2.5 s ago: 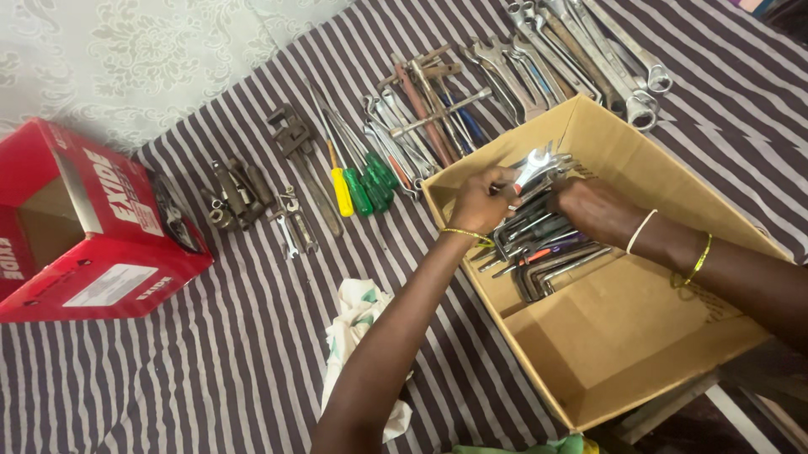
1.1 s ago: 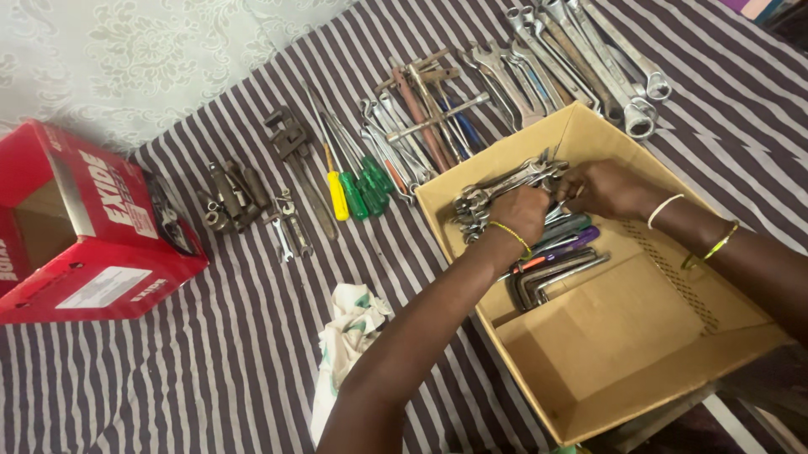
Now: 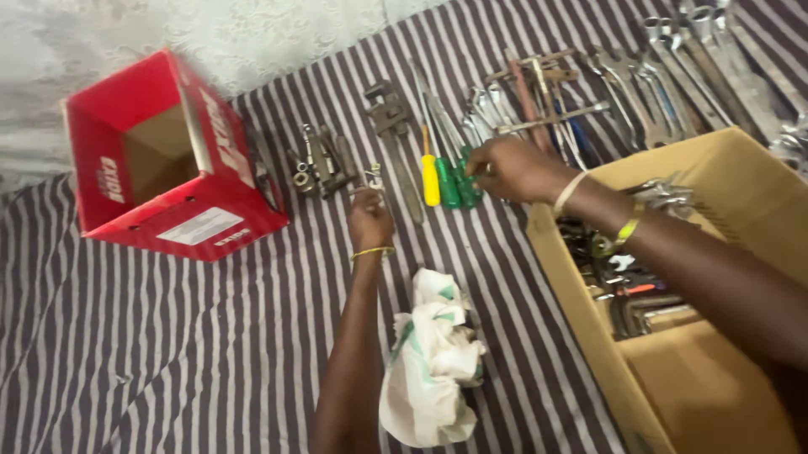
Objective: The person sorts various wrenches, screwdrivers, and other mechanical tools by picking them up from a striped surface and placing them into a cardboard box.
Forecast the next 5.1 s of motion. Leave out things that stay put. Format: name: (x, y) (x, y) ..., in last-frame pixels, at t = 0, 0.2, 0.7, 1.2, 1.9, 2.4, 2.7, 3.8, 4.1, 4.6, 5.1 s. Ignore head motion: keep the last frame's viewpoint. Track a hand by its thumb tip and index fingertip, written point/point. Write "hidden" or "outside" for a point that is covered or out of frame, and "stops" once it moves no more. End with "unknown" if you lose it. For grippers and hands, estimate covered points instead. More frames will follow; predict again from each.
dull steel open-end wrench: (376, 183) (376, 183) (376, 183) (376, 191) (384, 199) (390, 189) (423, 104) (669, 205) (672, 207) (672, 202) hidden
small thin steel wrench: hidden hidden (364, 219) (364, 209) (356, 205) (345, 210) (375, 165) hidden hidden hidden hidden
left hand: (382, 201)/(380, 192) (361, 224)/(355, 214) (376, 221)/(365, 214) (369, 205)/(374, 207) (354, 212)/(356, 204) (348, 212)/(352, 206) (392, 171)/(393, 162) (641, 229)/(644, 224) (639, 228)/(645, 216) (636, 223)/(646, 203) (616, 195)/(611, 167)
right hand: (479, 185)/(470, 175) (418, 196)/(415, 193) (388, 211)/(400, 210) (378, 215)/(384, 215) (386, 203)/(392, 198) (390, 202)/(405, 196) (439, 114)/(443, 108) (664, 250)/(654, 243) (665, 251)/(654, 245) (668, 242)/(662, 234) (682, 224)/(676, 208)

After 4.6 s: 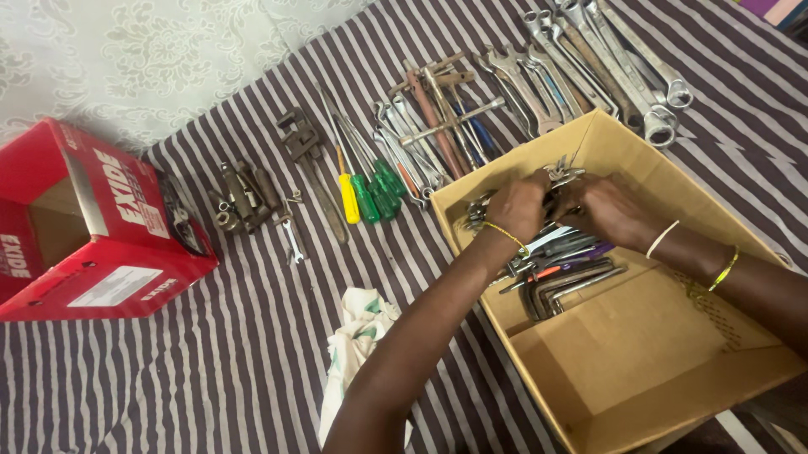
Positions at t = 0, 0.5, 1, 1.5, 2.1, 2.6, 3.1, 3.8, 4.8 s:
small shiny chrome wrench: (293, 241) (293, 241) (291, 233) (292, 233) (287, 230) (292, 245) (292, 247) (279, 251) (436, 165)
tiny metal bit: (295, 197) (295, 197) (295, 197) (287, 197) (303, 207) (293, 207) (287, 212) hidden hidden
left hand: (536, 208)/(541, 188) (503, 188)/(494, 163) (293, 244)/(281, 234) (304, 229)/(287, 229) (295, 235)/(287, 233) (287, 240)/(285, 234) (287, 242)/(286, 240) (276, 241)/(277, 237) (422, 154)/(419, 140)
right hand: (564, 222)/(559, 215) (567, 204)/(561, 190) (369, 210)/(364, 209) (297, 211)/(283, 202) (290, 200)/(293, 197) (290, 207)/(294, 206) (283, 216)/(293, 207) (300, 257)/(291, 250) (417, 158)/(430, 161)

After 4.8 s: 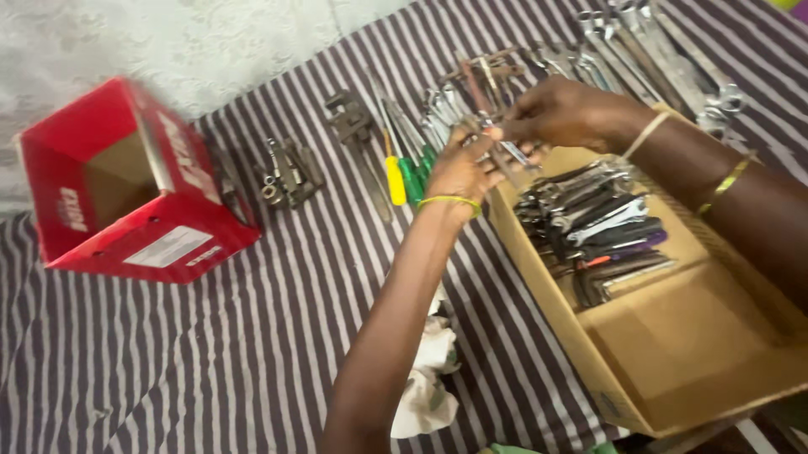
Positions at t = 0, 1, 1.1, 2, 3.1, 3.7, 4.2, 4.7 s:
small shiny chrome wrench: (508, 145) hidden hidden (676, 226) stops
grey metal tube spanner: (296, 159) (296, 159) (296, 159) (296, 159) (296, 159) (299, 157) (486, 59) (554, 248)
left hand: (493, 133)/(487, 122) (624, 232)/(625, 213) (622, 234)/(625, 216) (617, 225)/(624, 208) (309, 188)/(283, 191) (301, 180)/(303, 182) (466, 137)/(462, 119) (541, 197)/(546, 157)
right hand: (495, 134)/(503, 140) (660, 208)/(667, 204) (650, 213)/(663, 209) (658, 207)/(653, 200) (320, 201)/(322, 197) (331, 190)/(335, 186) (481, 115)/(486, 115) (569, 274)/(570, 276)

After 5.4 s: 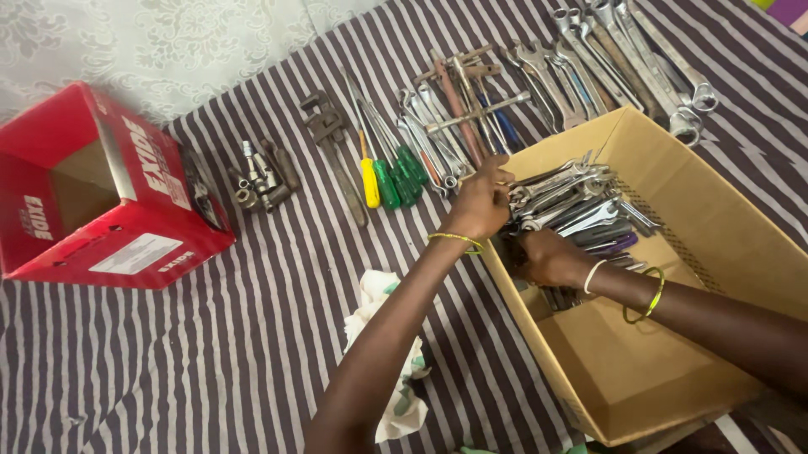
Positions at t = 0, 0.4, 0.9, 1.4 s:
left hand: (499, 201)/(504, 159) (497, 198)/(502, 160) (331, 184)/(320, 169) (287, 200)/(277, 183)
right hand: (520, 272)/(530, 261) (517, 252)/(513, 230) (351, 180)/(350, 163) (310, 197)/(299, 191)

